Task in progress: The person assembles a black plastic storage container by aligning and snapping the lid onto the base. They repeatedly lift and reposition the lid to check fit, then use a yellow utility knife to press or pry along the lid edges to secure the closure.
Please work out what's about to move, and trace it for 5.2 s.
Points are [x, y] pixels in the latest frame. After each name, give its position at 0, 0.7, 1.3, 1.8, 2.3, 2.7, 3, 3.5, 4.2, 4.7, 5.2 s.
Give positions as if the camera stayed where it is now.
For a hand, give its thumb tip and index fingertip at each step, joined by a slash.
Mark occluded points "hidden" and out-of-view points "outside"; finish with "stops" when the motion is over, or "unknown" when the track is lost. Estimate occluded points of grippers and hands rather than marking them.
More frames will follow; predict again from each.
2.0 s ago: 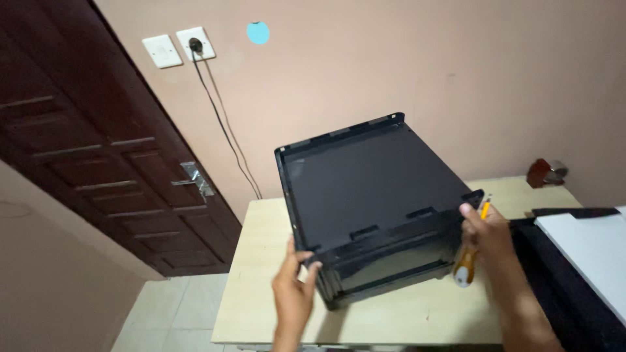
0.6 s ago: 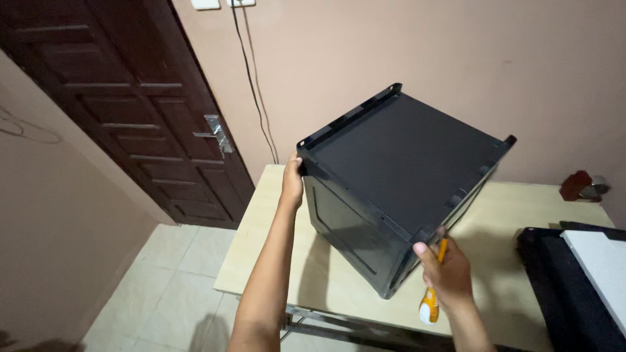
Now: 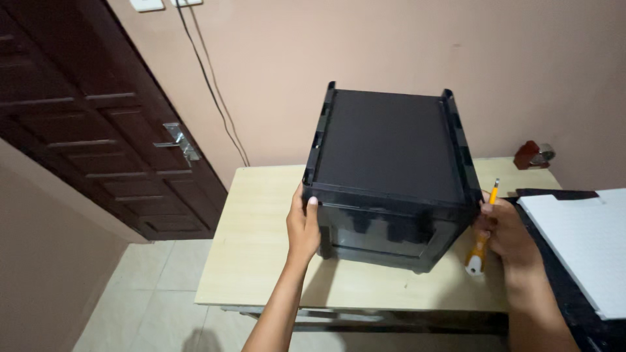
black plastic storage container: [389, 176] [390, 180] [389, 181] [391, 178] [398, 176] [397, 180] [384, 187] [375, 182] [382, 179] [382, 186] [354, 185]
yellow and white screwdriver: [482, 240] [490, 252] [486, 251] [483, 252] [477, 251] [495, 240] [501, 216] [491, 198] [436, 296] [411, 294] [419, 269]
left hand: [312, 199]/[306, 180] [314, 203]/[307, 185] [311, 203]/[305, 186] [311, 204]/[306, 189] [316, 202]/[311, 187] [328, 229]/[322, 216] [348, 250]/[341, 241] [379, 252]/[372, 246] [271, 158]/[266, 155] [287, 137]/[284, 140] [264, 173]/[253, 178]
right hand: [486, 206]/[488, 211] [471, 220]/[479, 200] [465, 223]/[472, 217] [460, 222]/[470, 234] [449, 217]/[471, 229] [471, 208]/[490, 209] [477, 191]/[480, 182] [475, 169]/[470, 158] [443, 246]/[435, 258] [419, 248]/[414, 258] [418, 224]/[408, 227]

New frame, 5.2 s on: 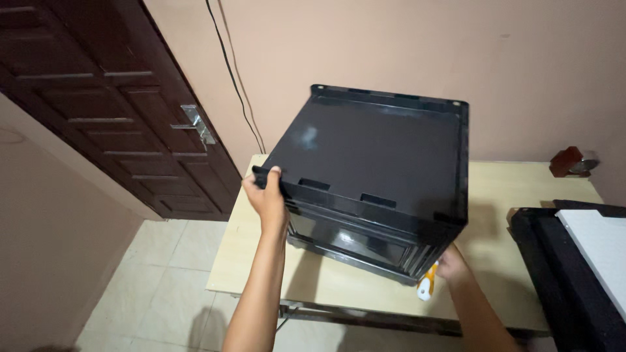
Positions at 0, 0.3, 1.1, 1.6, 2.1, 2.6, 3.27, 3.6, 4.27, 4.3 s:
yellow and white screwdriver: [428, 278] [428, 266] [497, 235] [487, 229] [484, 227] [495, 245] [457, 305] [447, 304] [450, 293] [446, 295]
left hand: [273, 168]/[262, 172] [274, 185]/[260, 190] [273, 197]/[261, 190] [277, 202]/[262, 186] [285, 207]/[269, 185] [286, 208]/[270, 187] [346, 218]/[293, 200] [421, 230]/[427, 189] [430, 228]/[442, 194] [431, 229]/[442, 195]
right hand: [431, 230]/[420, 233] [421, 214]/[410, 218] [465, 223]/[474, 189] [450, 228]/[457, 195] [451, 224]/[464, 198] [463, 238]/[480, 207] [446, 248]/[434, 249] [442, 243]/[431, 246] [435, 240]/[427, 239] [434, 239]/[426, 240]

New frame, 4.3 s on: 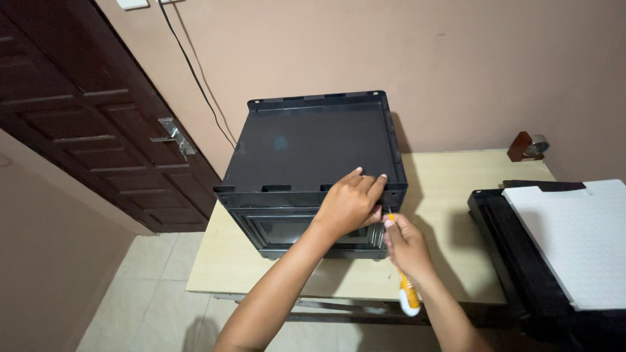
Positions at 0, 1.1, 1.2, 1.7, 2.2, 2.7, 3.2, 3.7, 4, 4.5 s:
black plastic storage container: [315, 176] [312, 176] [315, 175] [319, 178] [309, 177] [289, 178] [284, 179] [289, 179] [289, 177] [302, 178]
yellow and white screwdriver: [403, 271] [420, 204] [420, 201] [400, 258] [285, 283] [250, 268] [251, 267] [266, 279] [313, 295] [405, 242]
left hand: [378, 210]/[383, 177] [339, 206]/[326, 179] [319, 204]/[302, 180] [239, 211]/[212, 185] [227, 212]/[222, 188] [224, 210]/[218, 186] stops
right hand: [388, 221]/[382, 222] [394, 205]/[400, 177] [396, 204]/[401, 176] [387, 225]/[380, 217] [272, 236]/[263, 240] [247, 223]/[241, 223] [246, 223]/[242, 221] [260, 230]/[254, 231] [318, 244]/[311, 241] [393, 201]/[406, 182]

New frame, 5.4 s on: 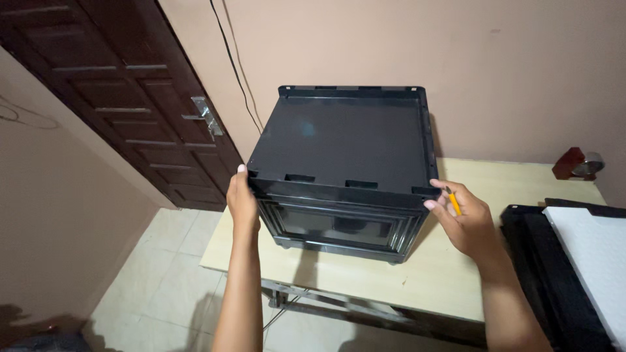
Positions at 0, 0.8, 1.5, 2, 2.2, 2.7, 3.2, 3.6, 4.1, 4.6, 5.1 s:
black plastic storage container: [346, 174] [345, 173] [346, 173] [346, 173] [343, 168] [342, 165] [345, 161] [343, 159] [344, 165] [347, 167] [338, 167]
yellow and white screwdriver: [457, 207] [453, 207] [455, 209] [451, 211] [448, 219] [434, 285] [373, 316] [419, 280] [426, 284] [422, 279] [309, 221]
left hand: [241, 169]/[254, 174] [239, 172]/[253, 175] [239, 171]/[254, 176] [298, 179]/[256, 162] [391, 210]/[377, 171] [405, 210]/[398, 181] [409, 209]/[402, 182] [408, 210]/[401, 181] [411, 211]/[401, 183] [378, 206]/[364, 173] [262, 193]/[238, 165]
right hand: [428, 205]/[433, 184] [427, 205]/[432, 190] [426, 206]/[432, 190] [424, 209]/[430, 189] [426, 209]/[431, 184] [440, 238]/[422, 231] [399, 303]/[379, 308] [429, 265]/[403, 267] [436, 270]/[412, 273] [429, 276]/[408, 277] [303, 225]/[304, 198]

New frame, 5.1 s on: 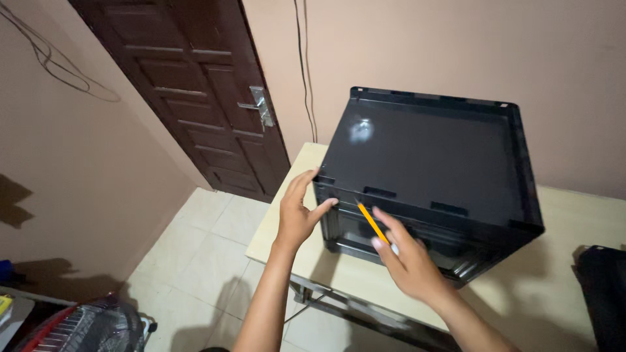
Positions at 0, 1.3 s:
black plastic storage container: [425, 186] [407, 177]
yellow and white screwdriver: [383, 238] [424, 271]
left hand: [336, 201]/[316, 169] [319, 193]/[317, 174]
right hand: [377, 242]/[378, 211] [427, 270]/[424, 257]

